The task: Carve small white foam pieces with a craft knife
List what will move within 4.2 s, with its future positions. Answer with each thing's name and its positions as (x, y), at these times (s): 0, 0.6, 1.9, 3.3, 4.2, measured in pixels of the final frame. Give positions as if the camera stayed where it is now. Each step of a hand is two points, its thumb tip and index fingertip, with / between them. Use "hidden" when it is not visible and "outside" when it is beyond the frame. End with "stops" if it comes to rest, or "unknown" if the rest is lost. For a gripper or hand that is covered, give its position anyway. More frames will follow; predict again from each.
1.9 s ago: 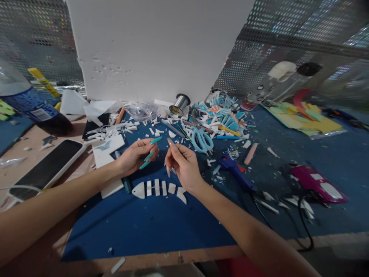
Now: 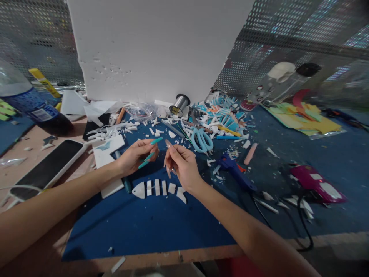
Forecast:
thin looped wire strand: (164, 146) (160, 149) (162, 152) (166, 159) (166, 161)
left hand: (157, 143)/(150, 154) (155, 141)/(149, 153) (156, 146)/(146, 155) (151, 145)/(150, 146) (153, 143)/(151, 142)
right hand: (170, 145)/(168, 162) (162, 149)/(163, 163) (162, 145)/(161, 163) (171, 140)/(170, 156) (170, 141)/(169, 156)

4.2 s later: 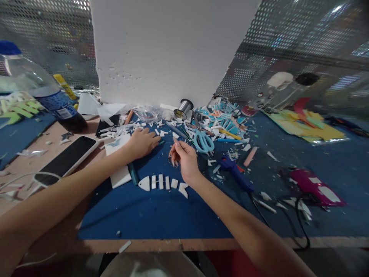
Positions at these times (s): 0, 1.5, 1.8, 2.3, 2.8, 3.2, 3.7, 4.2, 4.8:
thin looped wire strand: (170, 158) (171, 158) (171, 158) (172, 158) (172, 155) (169, 148) stops
left hand: (158, 142)/(156, 142) (157, 144)/(158, 144) (159, 144)/(157, 145) (156, 140)/(155, 144) (165, 144)/(161, 152) stops
right hand: (175, 139)/(173, 153) (176, 138)/(174, 153) (176, 139)/(174, 152) (178, 138)/(176, 151) (178, 143)/(174, 157) (174, 146)/(170, 159) (173, 147)/(170, 159) (173, 147)/(171, 159) (172, 147)/(173, 161)

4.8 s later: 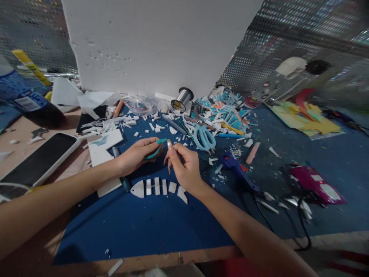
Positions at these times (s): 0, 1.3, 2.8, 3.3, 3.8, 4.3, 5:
thin looped wire strand: (166, 149) (167, 150) (166, 149) (164, 150) (165, 153) (166, 152) (173, 162)
left hand: (162, 142)/(159, 151) (162, 142)/(159, 151) (163, 142)/(158, 151) (162, 142)/(155, 153) (154, 137)/(150, 145) (155, 136)/(153, 140) (153, 137)/(151, 141)
right hand: (170, 148)/(171, 164) (172, 148)/(168, 162) (170, 148)/(170, 164) (167, 147)/(169, 163) (171, 141)/(162, 159) (171, 142)/(170, 156) (183, 134)/(180, 150)

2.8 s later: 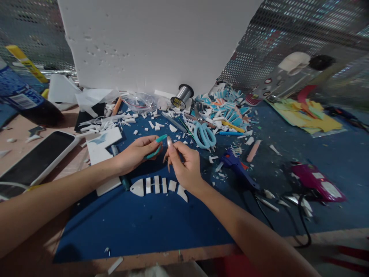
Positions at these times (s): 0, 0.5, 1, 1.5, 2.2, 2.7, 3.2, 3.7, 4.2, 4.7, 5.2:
thin looped wire strand: (166, 147) (164, 148) (164, 151) (166, 150) (173, 160) (171, 158) (166, 154) (165, 151) stops
left hand: (163, 140)/(158, 149) (162, 140)/(154, 152) (153, 135)/(150, 144) (154, 133)/(152, 139) (152, 135)/(150, 139) (160, 138)/(158, 148) (161, 138)/(155, 151) (161, 139)/(155, 150) (162, 139)/(156, 150) (163, 140)/(156, 150) (163, 143)/(159, 151)
right hand: (170, 146)/(170, 163) (166, 145)/(168, 161) (170, 138)/(162, 157) (170, 139)/(169, 154) (183, 131)/(180, 148) (182, 135)/(180, 151) (170, 145)/(170, 160) (169, 149)/(168, 164) (168, 149)/(168, 165) (167, 149)/(168, 165) (166, 146)/(171, 162)

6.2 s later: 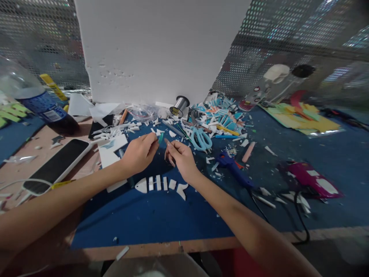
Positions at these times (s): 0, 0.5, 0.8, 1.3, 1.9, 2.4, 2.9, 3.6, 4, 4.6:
thin looped wire strand: (165, 152) (168, 157) (169, 158) (170, 155) (168, 153) (168, 153) (167, 153) (165, 154) (170, 157) (175, 159)
left hand: (156, 142)/(154, 149) (155, 146)/(156, 148) (155, 146)/(154, 148) (159, 149)/(156, 154) (161, 139)/(157, 150) (162, 140)/(157, 150) (162, 142)/(158, 152) (158, 143)/(153, 150) (154, 139)/(154, 145) (164, 160)/(154, 164)
right hand: (167, 141)/(169, 155) (171, 139)/(172, 154) (173, 137)/(174, 151) (176, 136)/(178, 151) (172, 144)/(171, 158) (172, 146)/(171, 159) (171, 146)/(171, 158) (168, 145)/(168, 156) (174, 138)/(168, 144) (177, 139)/(178, 147)

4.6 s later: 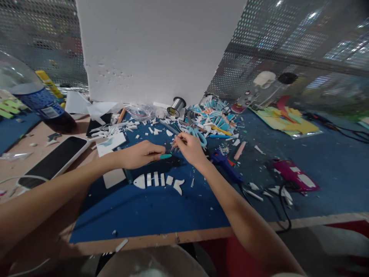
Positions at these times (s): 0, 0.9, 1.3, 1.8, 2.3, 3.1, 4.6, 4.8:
thin looped wire strand: (173, 155) (170, 159) (160, 151) (167, 155) (167, 155) (167, 155) (171, 156) (171, 156)
left hand: (162, 156)/(153, 160) (158, 159)/(143, 158) (159, 140)/(154, 147) (128, 122)/(125, 119) (126, 124)/(125, 126) (129, 120)/(131, 122) (156, 124)/(156, 124) (155, 125)/(156, 125)
right hand: (174, 137)/(175, 144) (170, 137)/(172, 150) (161, 142)/(162, 156) (170, 136)/(168, 152) (170, 136)/(169, 152) (170, 136)/(169, 152) (175, 133)/(173, 152) (176, 133)/(173, 152)

